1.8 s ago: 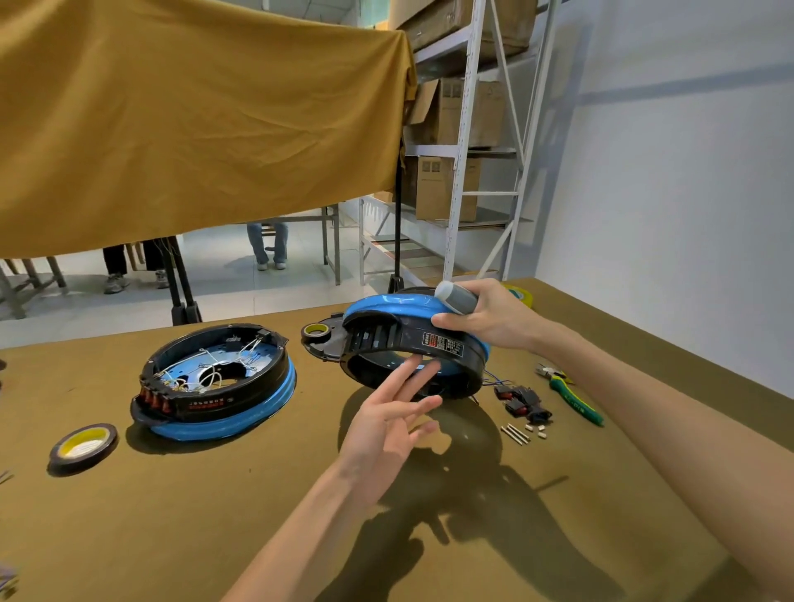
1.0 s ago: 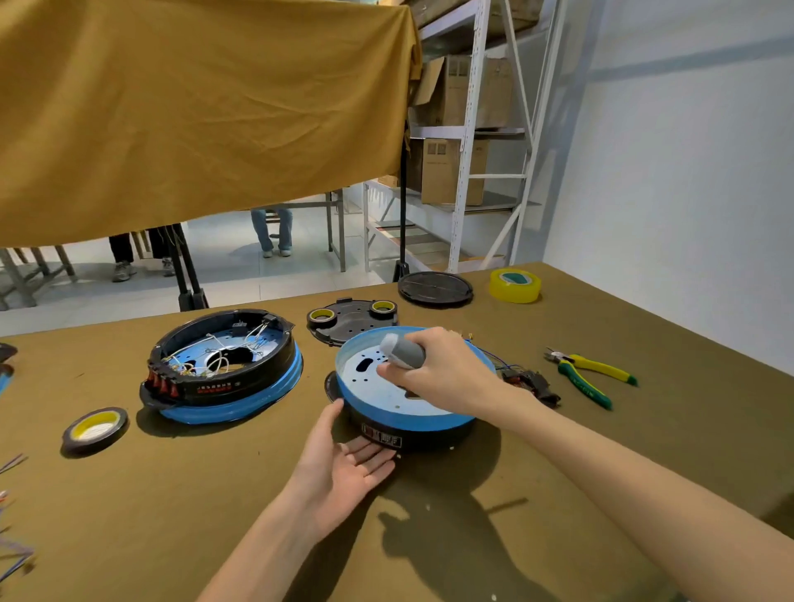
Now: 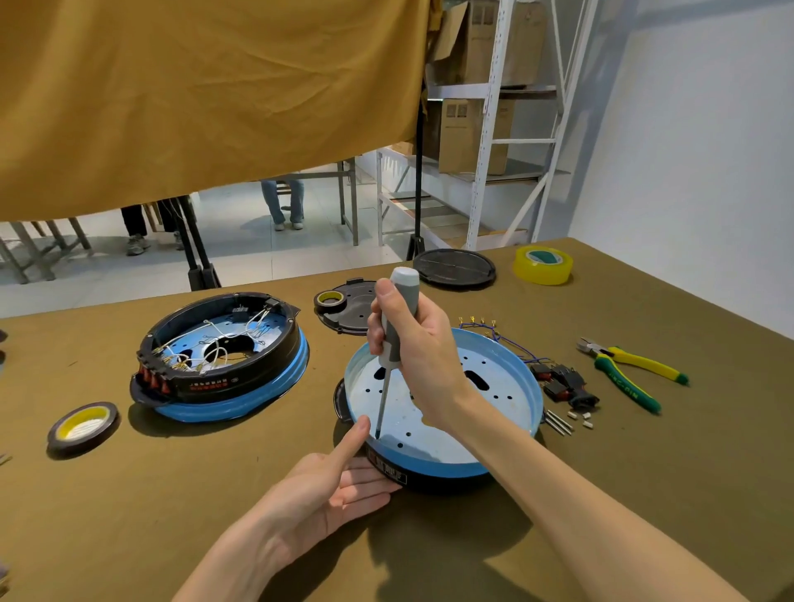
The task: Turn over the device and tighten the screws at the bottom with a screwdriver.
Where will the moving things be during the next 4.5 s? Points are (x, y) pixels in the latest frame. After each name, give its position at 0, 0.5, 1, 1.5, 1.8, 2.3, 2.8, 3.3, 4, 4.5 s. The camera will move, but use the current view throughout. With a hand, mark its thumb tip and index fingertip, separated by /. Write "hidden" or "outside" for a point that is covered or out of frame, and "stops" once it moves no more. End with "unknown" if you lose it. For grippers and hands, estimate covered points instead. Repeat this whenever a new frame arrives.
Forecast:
gray-handled screwdriver: (392, 345) (380, 345) (371, 346) (373, 352) (364, 352) (381, 362) (380, 365) (372, 364) (368, 380) (385, 359)
right hand: (379, 286)/(375, 310) (351, 297)/(355, 320) (341, 267)/(343, 303) (325, 299)/(343, 316) (331, 309)/(350, 317) (334, 310)/(390, 316) (322, 333)/(379, 320) (334, 336)/(372, 323) (320, 341)/(361, 327) (333, 313)/(389, 310)

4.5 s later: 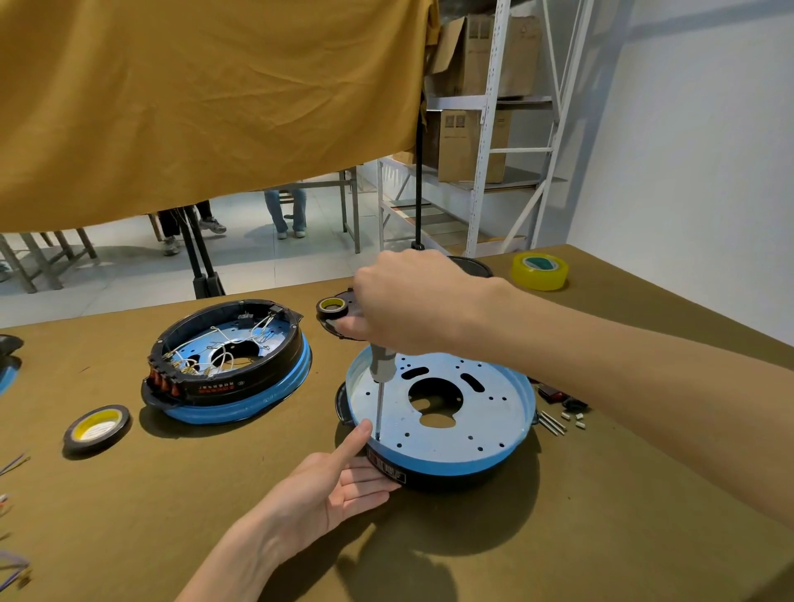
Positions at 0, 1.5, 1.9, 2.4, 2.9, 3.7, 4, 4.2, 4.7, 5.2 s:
gray-handled screwdriver: (383, 360) (368, 364) (377, 368) (371, 363) (364, 359) (370, 357) (371, 357) (386, 359) (368, 360) (378, 357)
right hand: (335, 317)/(386, 315) (334, 347)/(340, 306) (341, 347)/(363, 319) (335, 336)/(368, 322) (363, 348)/(333, 337) (360, 362)/(345, 333) (371, 358)/(344, 334) (345, 335)/(389, 319) (358, 353)/(341, 333) (362, 362)/(357, 328)

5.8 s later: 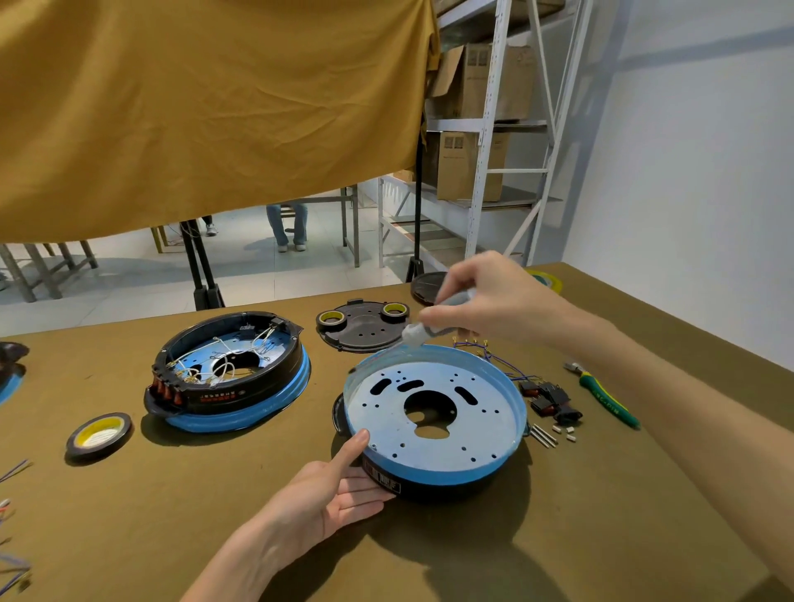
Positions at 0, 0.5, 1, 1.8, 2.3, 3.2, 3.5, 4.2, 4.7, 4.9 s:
blue round perforated metal pan: (434, 412) (426, 411) (420, 408) (423, 406) (426, 409) (420, 409) (422, 410) (432, 384) (428, 377) (437, 379)
black plastic ring housing: (431, 453) (424, 451) (418, 449) (420, 449) (424, 453) (419, 449) (419, 450) (422, 430) (414, 426) (414, 427)
gray-handled screwdriver: (424, 328) (546, 361) (525, 426) (530, 442) stops
long silver screw: (371, 448) (371, 448) (371, 448) (358, 438) (359, 434) (537, 402) (536, 407) hidden hidden hidden
left hand: (375, 436)/(376, 478) (366, 432)/(366, 472) (359, 430)/(355, 470) (362, 432)/(364, 472) (364, 433)/(365, 470) (361, 431)/(361, 471) (360, 430)/(362, 471) (367, 457)/(381, 449) (369, 442)/(381, 438) (368, 440)/(380, 434)
right hand: (416, 314)/(435, 315) (552, 369)/(538, 375) (516, 431)/(540, 422) (356, 434)/(355, 433) (359, 428)/(361, 432) (538, 400)/(528, 401) (533, 398)/(529, 399) (385, 434)/(379, 403) (388, 467)/(382, 375) (396, 457)/(382, 372)

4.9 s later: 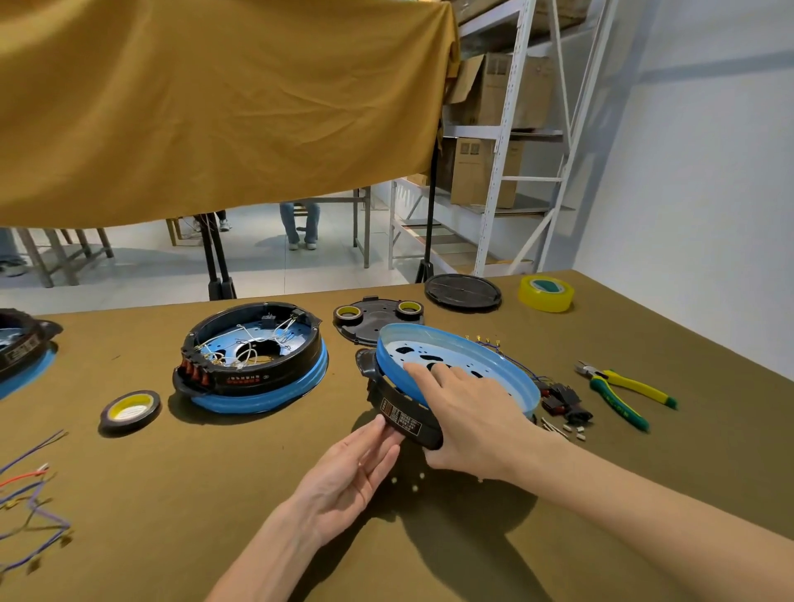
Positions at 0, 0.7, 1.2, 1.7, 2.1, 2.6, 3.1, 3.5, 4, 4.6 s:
blue round perforated metal pan: (457, 371) (439, 384) (438, 395) (441, 394) (443, 394) (438, 396) (435, 395) (439, 398) (407, 358) (390, 376)
black plastic ring housing: (432, 416) (434, 432) (434, 449) (434, 449) (434, 449) (434, 449) (434, 449) (434, 450) (433, 437) (568, 434)
gray-handled screwdriver: (542, 437) (542, 437) (542, 437) (542, 437) (533, 423) (542, 421) (605, 402) (613, 413) stops
small metal nut: hidden (359, 395) (410, 423) (560, 404) hidden hidden hidden hidden hidden hidden
left hand: (388, 425)/(399, 421) (354, 404)/(360, 393) (409, 432)/(409, 416) (427, 459)/(421, 446) (423, 459)/(417, 446) (421, 457)/(413, 447) (418, 454)/(410, 443) (422, 458)/(410, 442) (389, 420)/(380, 409) (386, 419)/(379, 411)
right hand: (414, 443)/(405, 362) (415, 482)/(402, 415) (409, 421)/(405, 419) (563, 400)/(560, 401) (532, 411)/(538, 419) (544, 430)/(542, 424) (608, 414)/(618, 408) (511, 390)/(512, 394) (482, 428)/(510, 410) (646, 440)/(649, 435)

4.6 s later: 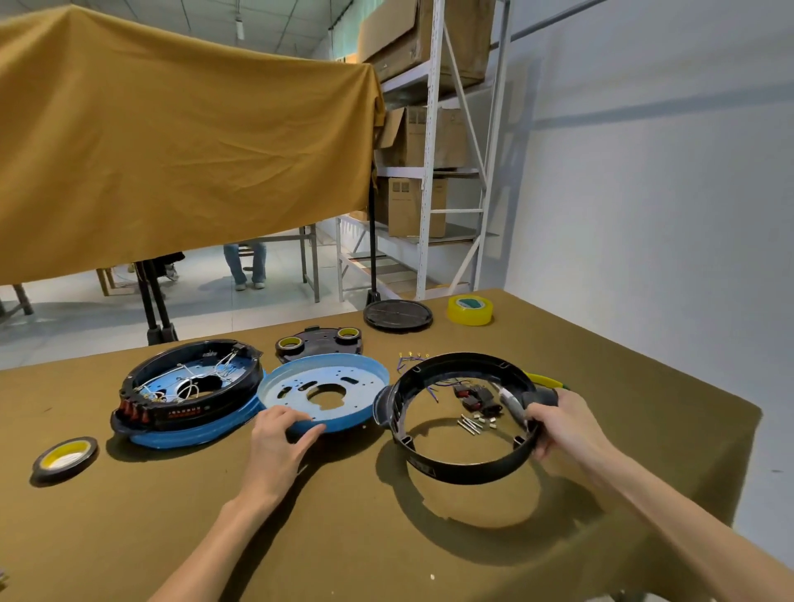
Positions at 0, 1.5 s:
blue round perforated metal pan: (324, 392) (353, 392)
black plastic ring housing: (464, 417) (375, 445)
left hand: (322, 431)/(315, 424) (312, 408)/(298, 437)
right hand: (528, 416)/(531, 412) (417, 411)/(437, 429)

